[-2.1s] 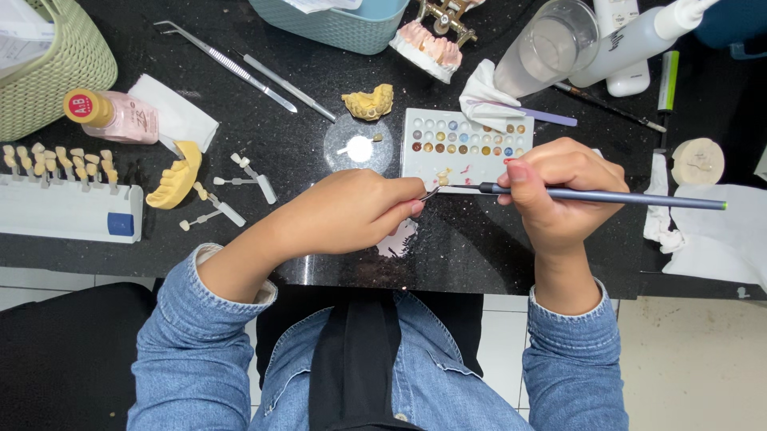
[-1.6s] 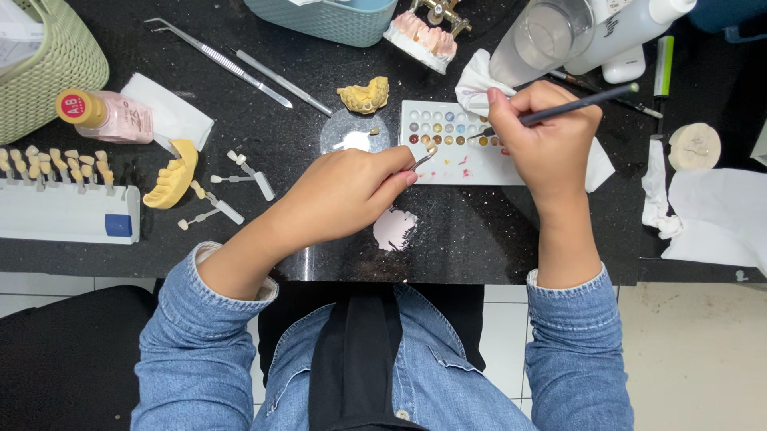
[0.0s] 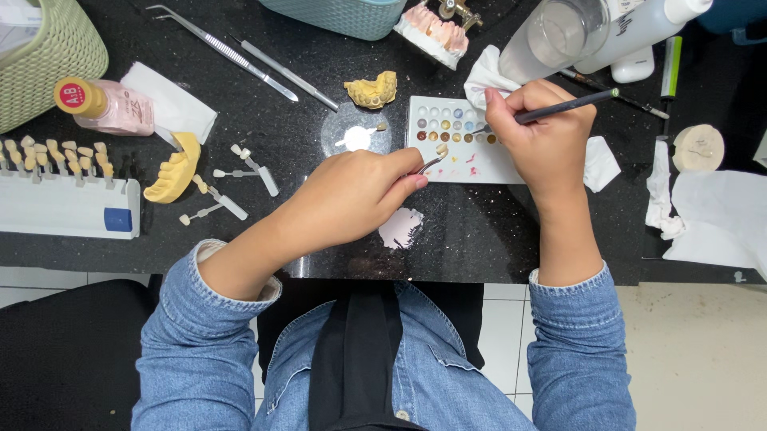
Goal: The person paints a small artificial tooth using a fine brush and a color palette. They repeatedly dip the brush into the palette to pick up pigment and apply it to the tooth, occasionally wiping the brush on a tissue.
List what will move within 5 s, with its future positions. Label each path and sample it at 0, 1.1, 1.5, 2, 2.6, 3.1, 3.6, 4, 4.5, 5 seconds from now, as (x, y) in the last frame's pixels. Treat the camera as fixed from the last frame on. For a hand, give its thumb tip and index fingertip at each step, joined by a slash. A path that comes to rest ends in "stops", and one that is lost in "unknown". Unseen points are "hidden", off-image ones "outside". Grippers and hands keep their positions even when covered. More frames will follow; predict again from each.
blue-gray fine paintbrush: (545, 111) (591, 175) (589, 172) (591, 171) (591, 169) (595, 161) (595, 158) (594, 160) (590, 159) (585, 159)
small artificial tooth: (442, 150) (445, 164) stops
metal locking tweezers: (425, 166) (429, 178) stops
left hand: (423, 181)/(415, 177) (424, 191)/(415, 189) (426, 192)/(418, 192) stops
right hand: (491, 94)/(509, 116) (526, 146)/(529, 162) (519, 143)/(525, 158) (524, 142)/(529, 159) (529, 139)/(529, 156) (529, 134)/(532, 153) (529, 132)/(531, 154) (526, 132)/(530, 151) (521, 131)/(524, 153) (517, 133)/(524, 152)

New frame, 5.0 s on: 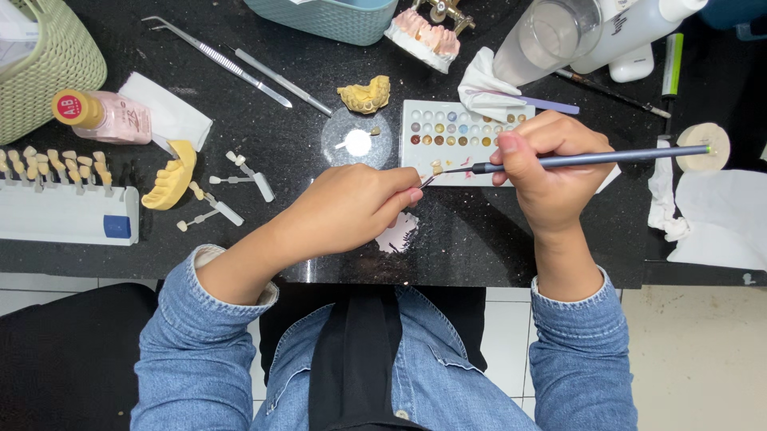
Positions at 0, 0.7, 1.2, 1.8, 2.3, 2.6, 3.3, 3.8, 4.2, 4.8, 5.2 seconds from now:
blue-gray fine paintbrush: (576, 159) (579, 161) (578, 160) (580, 155) (575, 153) (572, 151) (572, 151) (584, 144) (602, 165) (582, 153) (584, 150)
small artificial tooth: (436, 168) (435, 168) (435, 167) (435, 167) (435, 166) (435, 166) (436, 167) (435, 162) (441, 147) (442, 155) (442, 156)
metal locking tweezers: (424, 183) (423, 184) (423, 182) (423, 183) (423, 182) (423, 183) (424, 183) (423, 180) (426, 159) (427, 166) (428, 167)
left hand: (418, 194)/(409, 198) (418, 195)/(408, 199) (418, 194)/(406, 203) (418, 194)/(406, 203) (418, 193)/(406, 202) (419, 192)/(406, 202) (419, 193)/(405, 203) (417, 189)/(409, 188) (418, 174)/(407, 170) (420, 180)/(409, 176) (421, 180)/(410, 176)
right hand: (508, 134)/(516, 153) (509, 134)/(515, 156) (505, 135)/(513, 156) (510, 129)/(516, 155) (509, 126)/(516, 151) (506, 127)/(512, 149) (509, 124)/(516, 151) (530, 116)/(531, 145) (570, 129)/(564, 144) (527, 121)/(528, 142) (530, 119)/(532, 140)

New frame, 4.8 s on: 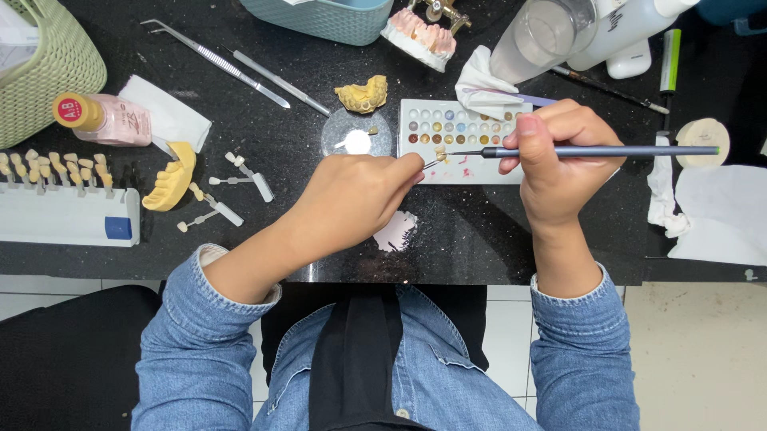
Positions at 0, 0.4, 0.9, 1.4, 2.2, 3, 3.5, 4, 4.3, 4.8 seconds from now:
blue-gray fine paintbrush: (582, 151) (584, 148) (587, 147) (584, 154) (585, 150) (585, 148) (581, 150) (580, 151) (586, 148) (614, 140)
right hand: (526, 119)/(528, 141) (529, 117)/(532, 139) (528, 117)/(531, 141) (523, 120)/(526, 147) (521, 119)/(523, 147) (523, 117)/(525, 143) (519, 120)/(525, 142) (518, 120)/(522, 147) (524, 118)/(528, 141) (632, 113)/(587, 115)

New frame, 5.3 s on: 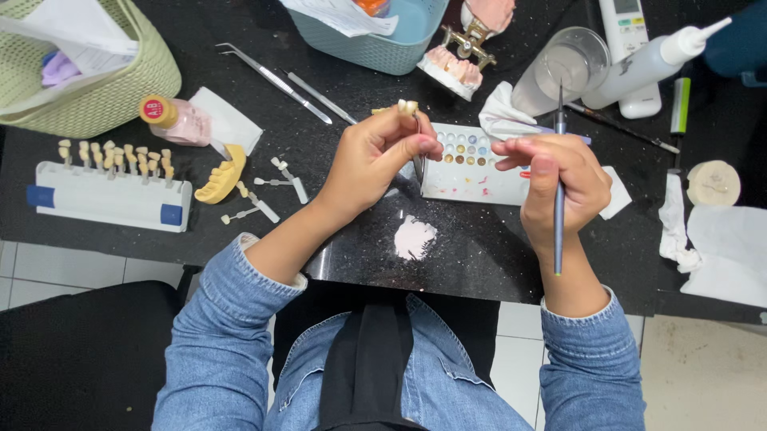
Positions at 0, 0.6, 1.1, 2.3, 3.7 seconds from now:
blue-gray fine paintbrush: (560, 180) (558, 186) (563, 189) (561, 187) (542, 150)
small artificial tooth: (409, 108) (401, 85) (392, 121) (384, 126) (445, 183)
metal locking tweezers: (419, 153) (385, 160) (365, 174) (371, 152) (431, 195)
left hand: (427, 141)/(428, 145) (406, 126)/(404, 132) (391, 150)/(392, 152) (396, 142)/(402, 136) (433, 205)/(428, 214)
right hand: (541, 155)/(521, 147) (542, 158)/(523, 151) (550, 162)/(529, 155) (548, 158)/(527, 156) (491, 131)/(497, 153)

